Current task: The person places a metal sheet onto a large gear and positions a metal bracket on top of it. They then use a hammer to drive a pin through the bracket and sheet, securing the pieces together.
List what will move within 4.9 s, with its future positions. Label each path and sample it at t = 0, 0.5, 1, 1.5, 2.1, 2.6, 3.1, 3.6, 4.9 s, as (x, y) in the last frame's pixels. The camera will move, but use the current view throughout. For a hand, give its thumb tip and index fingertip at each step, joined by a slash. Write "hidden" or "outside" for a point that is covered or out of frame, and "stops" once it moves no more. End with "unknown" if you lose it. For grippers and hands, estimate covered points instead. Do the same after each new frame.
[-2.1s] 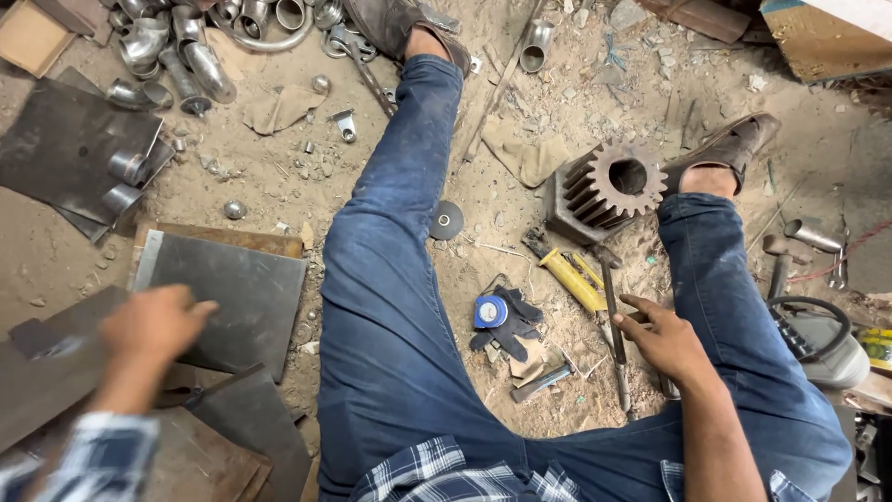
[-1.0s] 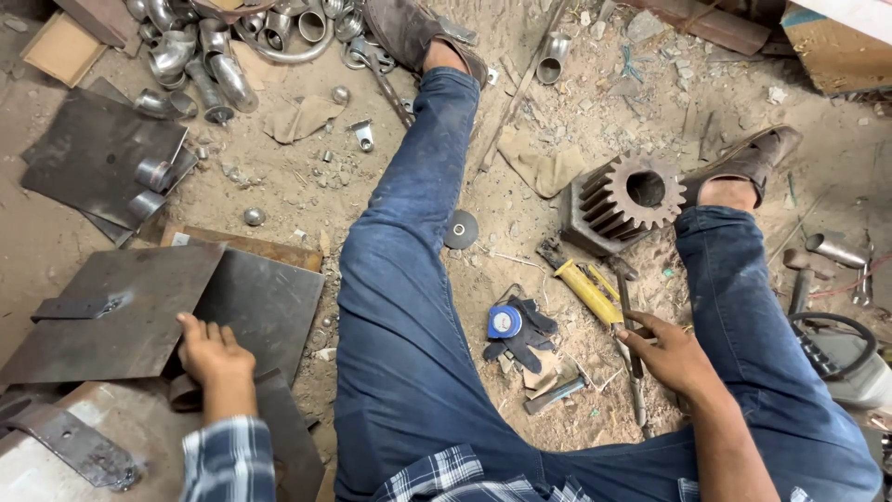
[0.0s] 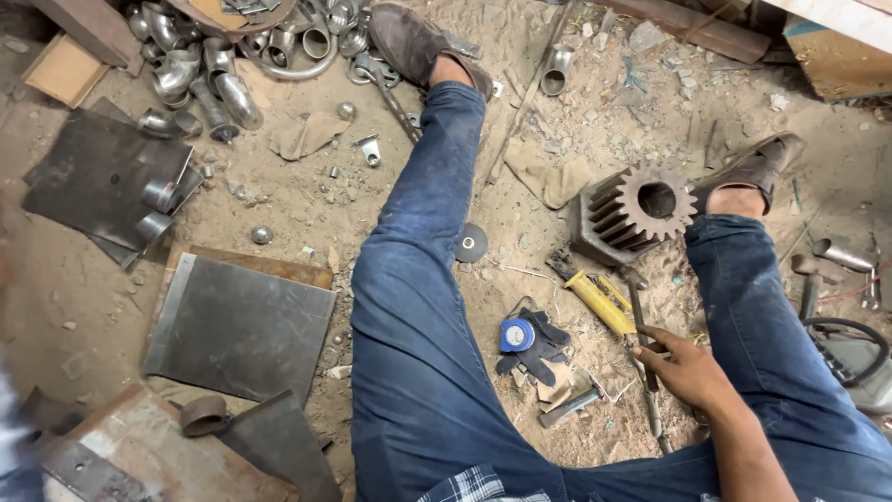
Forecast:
shiny steel sheet with folded edge: (243, 328) (243, 328) (234, 325) (231, 334) (265, 325) (276, 329) (282, 323) (272, 319) (195, 207)
dark square metal plate: (89, 296) (119, 275) stops
right hand: (634, 353)/(645, 330) (625, 353)/(633, 331) (625, 354)/(634, 333) (624, 352)/(633, 332) (615, 351)/(626, 330) (611, 346)/(621, 324) (608, 345)/(615, 321) (606, 344)/(613, 322) (600, 338)/(607, 308)

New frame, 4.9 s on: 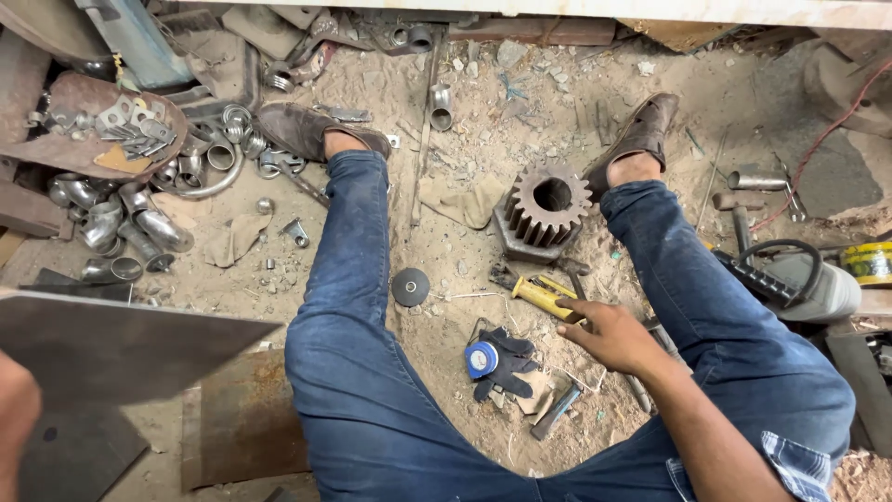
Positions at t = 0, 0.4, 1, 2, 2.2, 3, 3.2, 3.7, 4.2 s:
shiny steel sheet with folded edge: (118, 349) (295, 162) (568, 222) (550, 200) (546, 194) (569, 210) stops
hammer with dark metal handle: (577, 287) (577, 287) (577, 287) (577, 287) (577, 287) (577, 287) (577, 287) (594, 336) (597, 406)
left hand: (25, 270)/(38, 269) (130, 124)/(153, 109) (529, 353)/(525, 312) (491, 236)/(495, 237) (488, 230)/(492, 231) (456, 240)/(453, 239) (446, 248)/(442, 248) (617, 351)/(609, 351) (565, 419)/(552, 431)
right hand: (558, 331)/(558, 300) (518, 362)/(415, 353) (612, 247)/(590, 244) (590, 249)/(612, 225) (576, 280)/(622, 230) (768, 290)/(791, 255) (840, 367)/(842, 363) (738, 295)/(734, 279) (663, 308)/(661, 289)

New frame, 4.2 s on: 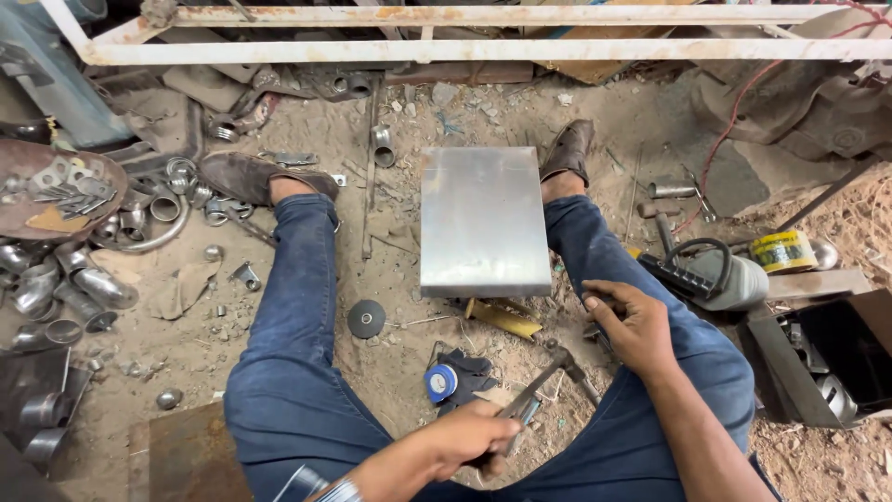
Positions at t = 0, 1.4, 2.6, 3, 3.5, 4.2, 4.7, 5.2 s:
hammer with dark metal handle: (527, 399) (326, 254) (340, 113) (347, 85) hidden hidden (381, 258) (347, 217)
left hand: (516, 421)/(504, 434) (337, 283)/(355, 289) (342, 124)/(350, 138) (353, 98)/(356, 110) (348, 78)/(348, 89) (337, 153)/(336, 156) (336, 263)/(346, 272) (328, 231)/(330, 239)
right hand: (590, 301)/(588, 283) (545, 334)/(538, 317) (600, 311)/(593, 296) (588, 329)/(585, 311) (585, 346)/(585, 326) (603, 341)/(600, 321) (589, 345)/(583, 323) (579, 341)/(574, 321)

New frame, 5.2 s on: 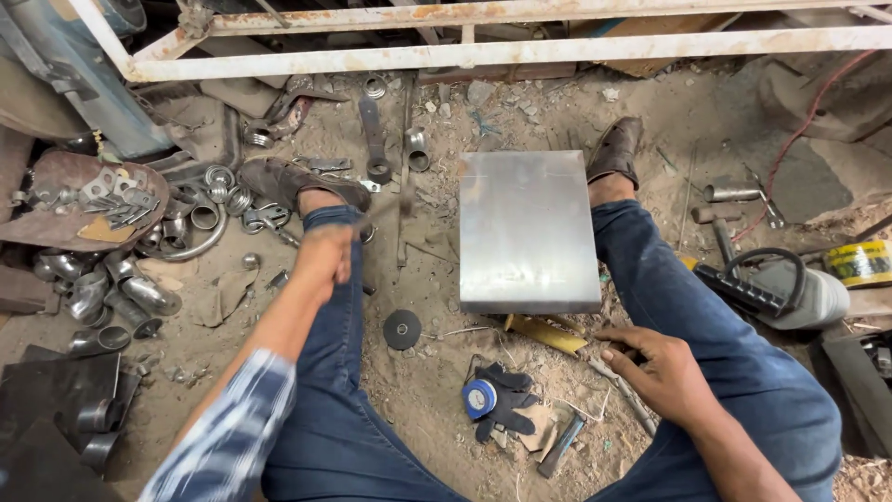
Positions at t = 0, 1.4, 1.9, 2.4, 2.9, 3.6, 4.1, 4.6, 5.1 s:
hammer with dark metal handle: (365, 223) (419, 364) (393, 405) stops
pointed metal bracket with ring: (374, 142) (374, 142) (393, 303) (397, 294) (535, 326) (543, 337) (537, 338) (531, 342) (532, 334)
left hand: (353, 235)/(354, 243) (415, 383)/(416, 373) (428, 343)/(414, 323) (401, 299)/(400, 296) (499, 389)/(518, 383) (513, 293)/(526, 301) (524, 309)/(518, 312) (521, 275)/(509, 279) (507, 314)/(489, 293)
right hand: (604, 353)/(600, 331) (591, 355)/(586, 331) (590, 361)/(585, 337) (580, 365)/(573, 340) (544, 326)/(503, 339) (556, 336)/(514, 349) (554, 343)/(512, 358) (549, 344)/(507, 357) (543, 333)/(499, 348)

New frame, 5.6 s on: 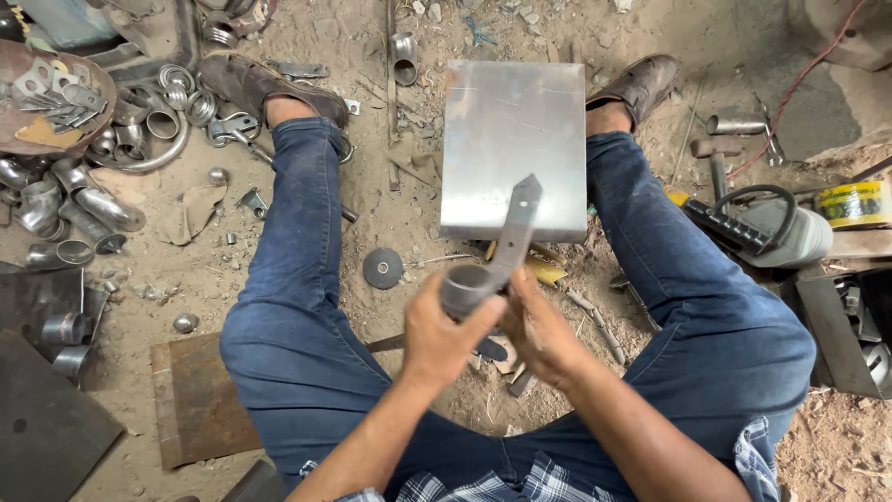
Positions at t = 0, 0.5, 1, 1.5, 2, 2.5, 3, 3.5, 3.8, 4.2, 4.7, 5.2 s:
shiny steel sheet with folded edge: (513, 148) (512, 159) (475, 175) (390, 215) (383, 228) stops
hammer with dark metal handle: (390, 343) (390, 343) (390, 343) (390, 343) (390, 343) (393, 346) (402, 350) (444, 318) (429, 296) (437, 219) (455, 215) (461, 202)
pointed metal bracket with ring: (502, 258) (410, 254) (389, 249) (457, 229) (490, 172) (486, 172) (487, 175) (485, 173) (486, 172) (482, 170) (488, 173) (492, 174)
left hand: (496, 306)/(472, 281) (385, 269)/(388, 267) (338, 269)/(350, 261) (446, 245)/(425, 221) (480, 207)/(456, 168) (477, 203)/(451, 162) (466, 203)/(449, 170) (467, 200)/(451, 168) (465, 200)/(450, 168) stops
right hand: (527, 263)/(488, 268) (567, 198)/(596, 190) (508, 223)/(518, 232) (446, 270)/(445, 263) (512, 303)/(520, 299) (465, 316)/(472, 336) (531, 307)/(536, 295) (574, 252)/(539, 272) (566, 281)/(548, 295) (543, 215)/(541, 235) (550, 222)/(544, 236) (556, 219)/(554, 240)

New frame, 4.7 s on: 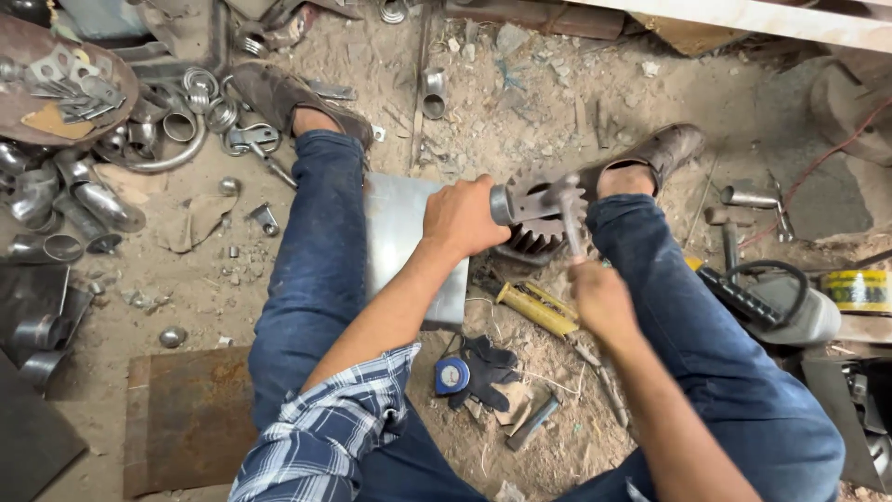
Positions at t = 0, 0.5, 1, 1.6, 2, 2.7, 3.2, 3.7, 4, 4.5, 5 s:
hammer with dark metal handle: (574, 244) (590, 232) (639, 213) (640, 242) (692, 219) (593, 214) (669, 204) (658, 242) (670, 194) (644, 231) (568, 244)
left hand: (499, 230)/(485, 195) (503, 234)/(491, 199) (499, 234)/(489, 201) (499, 233)/(488, 200) (499, 233)/(487, 202) (503, 236)/(487, 203) (503, 236)/(486, 204) (501, 235)/(482, 205) (492, 234)/(474, 208) stops
right hand: (581, 259)/(572, 272) (592, 257)/(585, 278) (631, 239)/(610, 267) (648, 266)/(621, 261) (601, 250)/(595, 265) (600, 251)/(590, 272) (636, 243)/(608, 264) (613, 248)/(599, 261) (631, 242)/(615, 261) (600, 253)/(588, 264) (572, 258)/(561, 278)

